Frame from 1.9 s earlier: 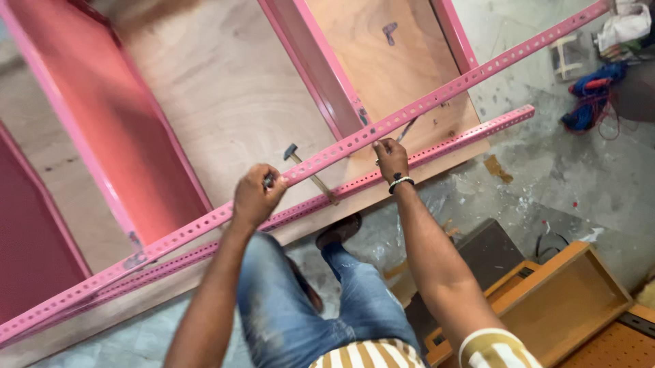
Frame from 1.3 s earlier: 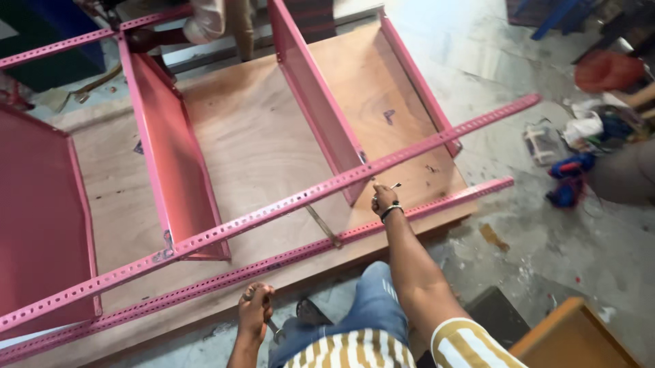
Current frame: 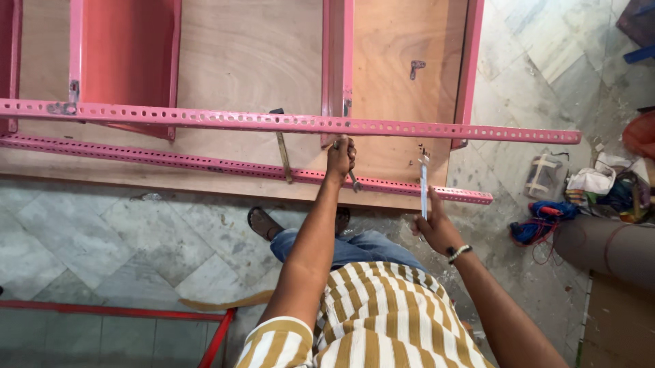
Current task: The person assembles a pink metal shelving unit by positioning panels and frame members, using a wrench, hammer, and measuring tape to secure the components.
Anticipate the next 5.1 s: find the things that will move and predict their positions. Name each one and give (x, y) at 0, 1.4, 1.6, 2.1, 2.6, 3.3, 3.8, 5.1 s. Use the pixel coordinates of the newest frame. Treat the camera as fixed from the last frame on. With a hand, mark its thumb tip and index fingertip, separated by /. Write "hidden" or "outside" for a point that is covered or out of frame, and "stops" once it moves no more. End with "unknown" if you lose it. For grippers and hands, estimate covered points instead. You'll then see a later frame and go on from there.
long pink slotted angle rail: (256, 121) (256, 121) (256, 121) (256, 121) (256, 121) (247, 117) (250, 120) (193, 111)
silver ring wrench: (424, 187) (362, 142) (361, 152) (365, 131) (372, 124) (371, 97) (356, 89) (304, 182)
dark open-ended wrench: (352, 175) (305, 164) (305, 168) (311, 162) (304, 175) (319, 165) (327, 157) (272, 174)
left hand: (345, 136)/(351, 148) (313, 157)/(316, 163) (314, 163)/(318, 170) (321, 130)/(321, 139) (311, 159)/(314, 168) (325, 133)/(327, 137) (321, 129)/(329, 138) (266, 162)/(271, 168)
right hand: (420, 219)/(433, 188) (371, 150)/(368, 149) (372, 164)/(367, 159) (383, 123)/(378, 122) (394, 125)/(387, 122) (369, 112)/(373, 115) (355, 105)/(359, 113) (293, 191)/(287, 179)

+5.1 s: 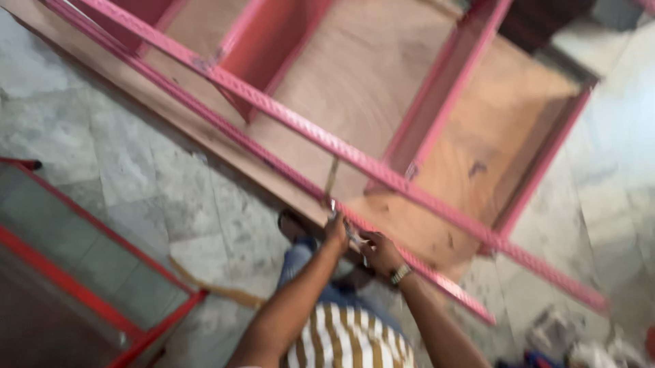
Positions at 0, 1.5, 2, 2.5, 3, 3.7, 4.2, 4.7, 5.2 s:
pink metal shelf panel: (445, 92) (406, 88) (435, 68) (435, 68) (435, 68) (435, 68) (435, 68) (435, 68) (450, 60)
long pink slotted angle rail: (322, 138) (322, 138) (298, 124) (293, 137) (305, 134) (305, 137) (306, 135) (315, 145) (306, 145)
silver ring wrench: (355, 237) (318, 149) stops
dark open-ended wrench: (338, 217) (303, 155) stops
left hand: (342, 205)/(344, 212) (306, 196)/(305, 191) (374, 179)/(374, 148) (364, 190)/(367, 171) (355, 176)/(367, 159) (358, 187)/(367, 160) (357, 192)/(370, 157) (378, 167)/(364, 149) (421, 116)/(410, 105)
right hand: (362, 245)/(360, 231) (404, 138)/(425, 134) (415, 217)/(427, 206) (460, 358)/(464, 353) (414, 209)/(432, 193) (397, 210)/(417, 186) (396, 210)/(418, 185) (397, 208)/(415, 187) (397, 206)/(404, 194)

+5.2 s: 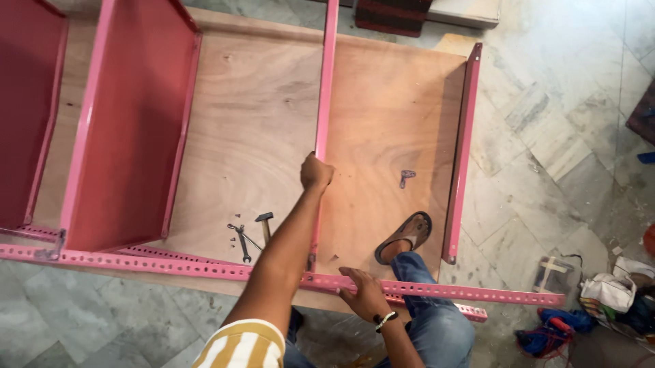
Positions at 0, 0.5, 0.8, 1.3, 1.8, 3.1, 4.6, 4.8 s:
pink metal shelf panel: (323, 118) (327, 115) (326, 112) (332, 120) (332, 120) (332, 120) (391, 122) (391, 125)
long pink slotted angle rail: (220, 270) (238, 260) (224, 271) (211, 286) (200, 300) (229, 293) (319, 302) (319, 302)
left hand: (333, 166)/(317, 157) (326, 167)/(317, 161) (330, 175)/(312, 160) (326, 274)/(313, 260) (323, 281)/(314, 269) (313, 264)/(300, 241) (358, 218)/(352, 205) (354, 218)/(347, 204)
right hand: (341, 292)/(344, 270) (345, 284)/(347, 259) (344, 286)/(346, 269) (316, 243)/(324, 218) (347, 223)/(362, 210) (353, 273)/(353, 254) (344, 249)/(371, 206) (342, 253)/(367, 213)

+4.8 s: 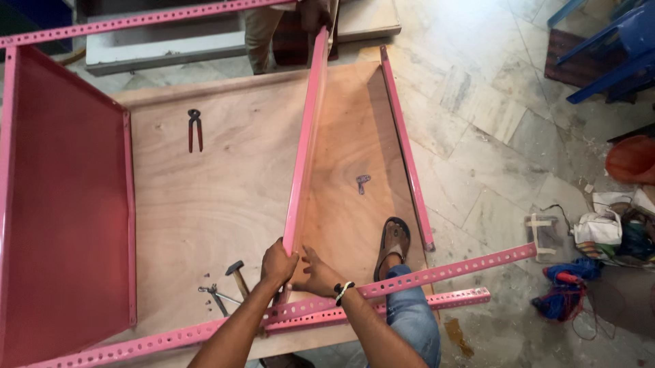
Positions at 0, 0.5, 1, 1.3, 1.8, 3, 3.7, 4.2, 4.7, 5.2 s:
pink metal shelf panel: (307, 158) (326, 143) (306, 137) (264, 133) (221, 125) (215, 185) (372, 195) (440, 272) (471, 279) (467, 291)
left hand: (295, 252)/(286, 242) (302, 237)/(296, 225) (260, 213)/(253, 200) (202, 203)/(190, 184) (121, 197)/(106, 177) (59, 232)/(9, 242) (189, 214)/(145, 189) (352, 204)/(363, 180) (371, 266)/(334, 229) (349, 245)/(322, 211)
right hand: (289, 290)/(307, 244) (293, 302)/(301, 266) (287, 288)/(297, 264) (290, 281)/(298, 261) (293, 267)/(303, 248) (337, 170)/(307, 156) (537, 239)/(507, 188) (481, 356)/(481, 300) outside/(483, 321) outside

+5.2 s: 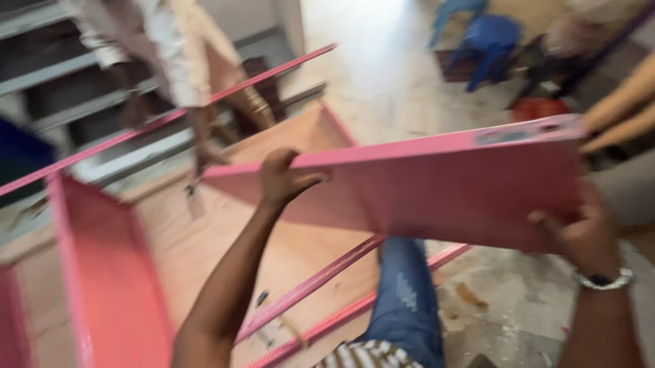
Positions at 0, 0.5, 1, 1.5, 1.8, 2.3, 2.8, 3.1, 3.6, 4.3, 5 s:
pink metal shelf panel: (430, 189) (390, 171) (344, 158) (350, 158) (359, 133) (347, 122) (323, 156) (321, 164) (325, 169) (317, 191) (296, 216)
long pink slotted angle rail: (292, 296) (292, 296) (226, 297) (229, 293) (235, 291) (258, 287) (254, 271) (254, 271) (267, 274) (267, 280) (250, 297)
left hand: (328, 178)/(300, 161) (311, 137)/(283, 118) (312, 276)/(296, 256) (309, 272)/(290, 260) (307, 273)/(290, 264) (310, 281)/(296, 277) (330, 235)/(319, 233) (346, 179)/(334, 178) (355, 180)/(341, 180) (343, 210)/(320, 207) (311, 247)/(294, 238)
right hand: (555, 230)/(585, 177) (468, 207)/(483, 198) (371, 201)/(384, 192) (373, 165)/(386, 165) (399, 142)/(415, 143) (421, 141)/(427, 131) (364, 191)/(373, 181) (356, 207)/(364, 195) (393, 237)/(389, 204) (410, 222)/(405, 216) (420, 225)/(416, 219)

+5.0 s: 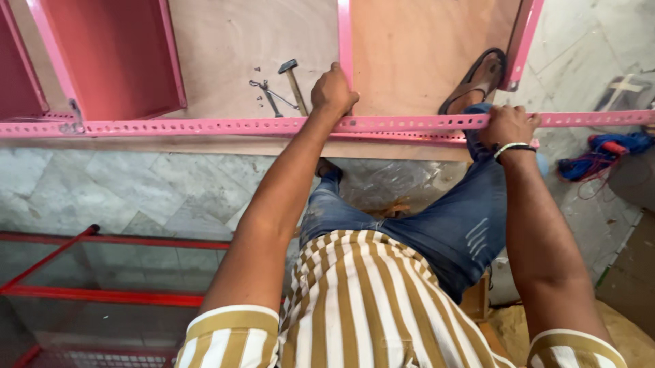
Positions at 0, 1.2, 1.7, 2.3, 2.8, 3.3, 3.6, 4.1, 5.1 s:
pink metal shelf panel: (346, 36) (331, 12) stops
long pink slotted angle rail: (261, 126) (241, 128) (227, 132) (234, 129) (234, 132) (226, 132) stops
left hand: (352, 96)/(336, 73) (331, 132)/(329, 121) (330, 139)/(330, 122) (340, 140)/(331, 117) (330, 141)/(328, 117) (293, 142)/(288, 122) (293, 142)/(288, 122) (294, 146)/(285, 127) (294, 145)/(285, 126)
right hand: (490, 127)/(490, 117) (361, 135)/(350, 112) (348, 134)/(350, 121) (347, 121)/(352, 117) (363, 126)/(352, 116) (359, 129)/(353, 117) (357, 128)/(352, 118) stops

